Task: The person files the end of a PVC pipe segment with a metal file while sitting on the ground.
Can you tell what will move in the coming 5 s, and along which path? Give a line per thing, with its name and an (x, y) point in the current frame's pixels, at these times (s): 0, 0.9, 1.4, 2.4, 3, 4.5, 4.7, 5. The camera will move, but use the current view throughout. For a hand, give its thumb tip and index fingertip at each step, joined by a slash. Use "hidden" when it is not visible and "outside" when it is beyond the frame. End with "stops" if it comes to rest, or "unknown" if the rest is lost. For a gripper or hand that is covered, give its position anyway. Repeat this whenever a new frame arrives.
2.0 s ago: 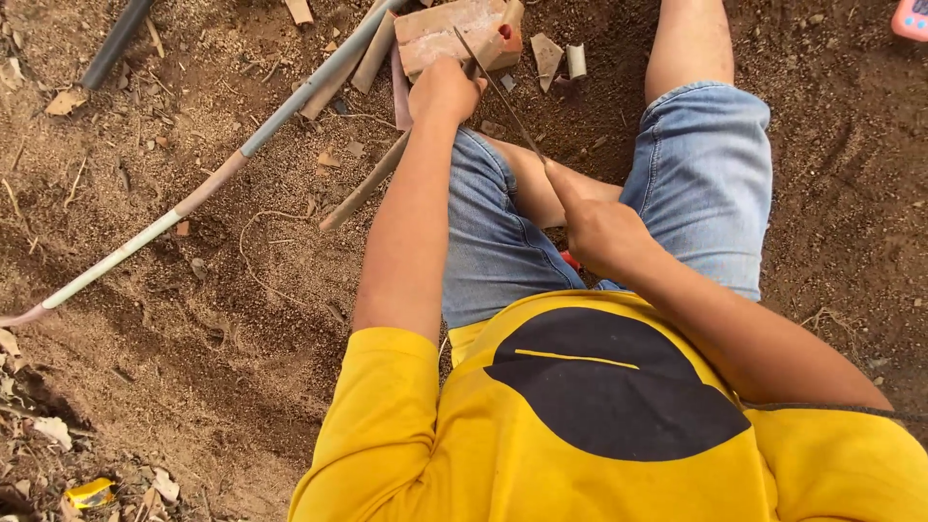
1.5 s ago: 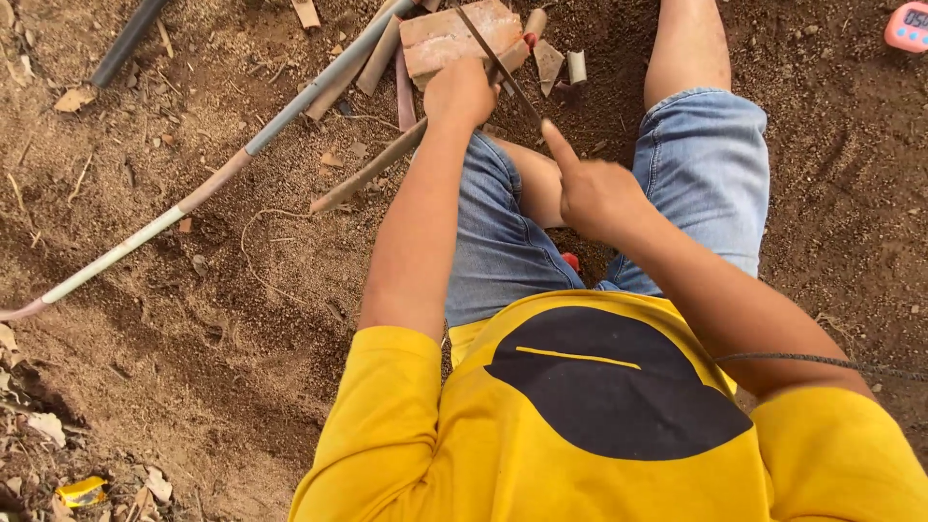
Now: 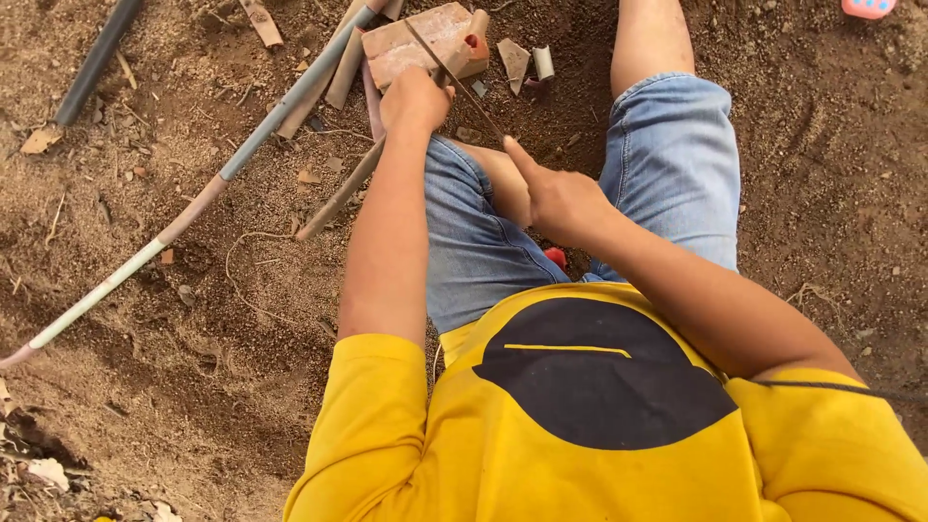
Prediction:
metal file: (461, 86) (434, 66) (431, 66) (486, 116) (432, 65) (471, 113) stops
left hand: (446, 90)/(432, 94) (443, 102)/(434, 98) (442, 104)/(429, 102) (445, 96)/(431, 96) (442, 113)/(433, 104) (445, 95)/(434, 98) stops
right hand: (537, 200)/(515, 140) (510, 162)/(482, 103) (503, 154)/(475, 94) (567, 230)/(549, 170) (503, 156)/(475, 99) (554, 223)/(533, 167) (555, 223)/(534, 164) (541, 245)/(529, 166)

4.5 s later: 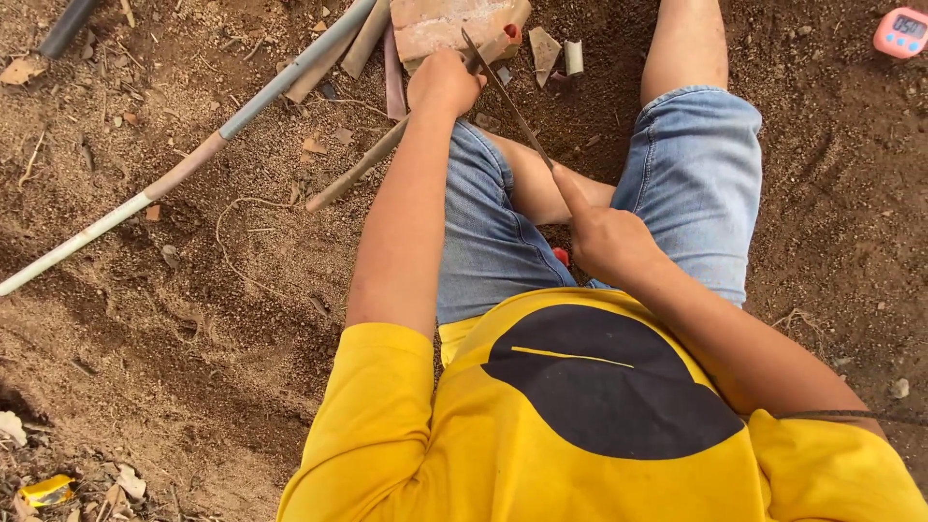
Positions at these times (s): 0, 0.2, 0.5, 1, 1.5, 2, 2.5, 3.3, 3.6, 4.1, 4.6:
metal file: (510, 103) (513, 98) (512, 97) (480, 59) (457, 36) (487, 77) (504, 91) (497, 88) (483, 70) (483, 72) (474, 57)
left hand: (478, 79)/(466, 81) (477, 79)/(465, 83) (475, 81)/(462, 80) (466, 92)/(453, 84) (457, 92)/(448, 89) (471, 79)/(456, 80) (472, 79)/(459, 79) (476, 86)/(457, 87) (477, 87)/(460, 86) (481, 96)/(468, 98) (478, 85)/(463, 91)
right hand: (580, 228)/(566, 168) (581, 228)/(568, 165) (562, 248)/(562, 166) (536, 178)/(526, 112) (474, 132)/(488, 65) (514, 140)/(511, 95) (569, 177)/(554, 186) (552, 162)/(540, 143) (525, 127)/(514, 107) (525, 136)/(514, 116) (526, 157)/(506, 96)

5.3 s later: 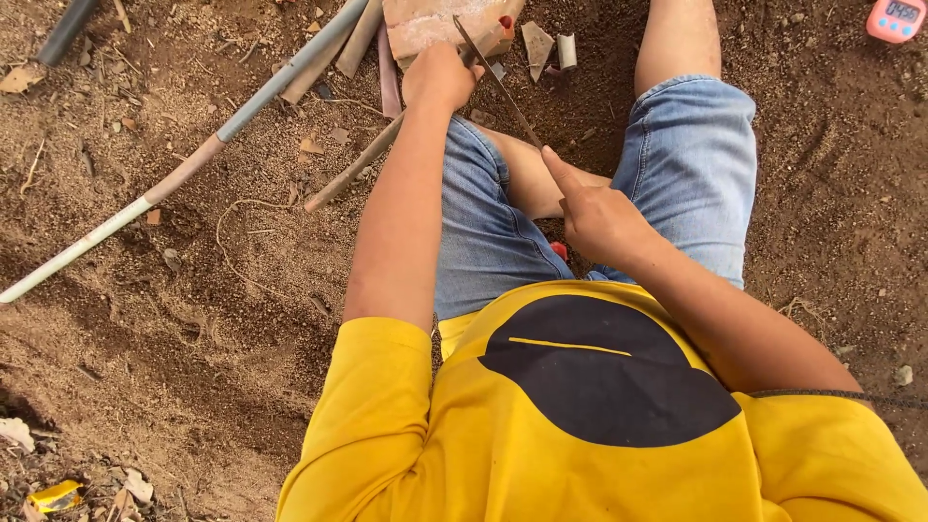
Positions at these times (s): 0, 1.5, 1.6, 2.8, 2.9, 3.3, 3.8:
metal file: (502, 87) (468, 53) (472, 60) (507, 95) (500, 86) (472, 55) (478, 63)
dusty brown PVC pipe segment: (389, 133) (379, 151) (378, 154) (384, 148) (390, 131) (388, 131) (389, 141)
right hand: (570, 209)/(553, 149) (498, 128)/(507, 77) (505, 117)/(502, 88) (574, 167)/(548, 182) (564, 159)/(540, 176) (518, 108)/(501, 134) (503, 77)/(486, 107)

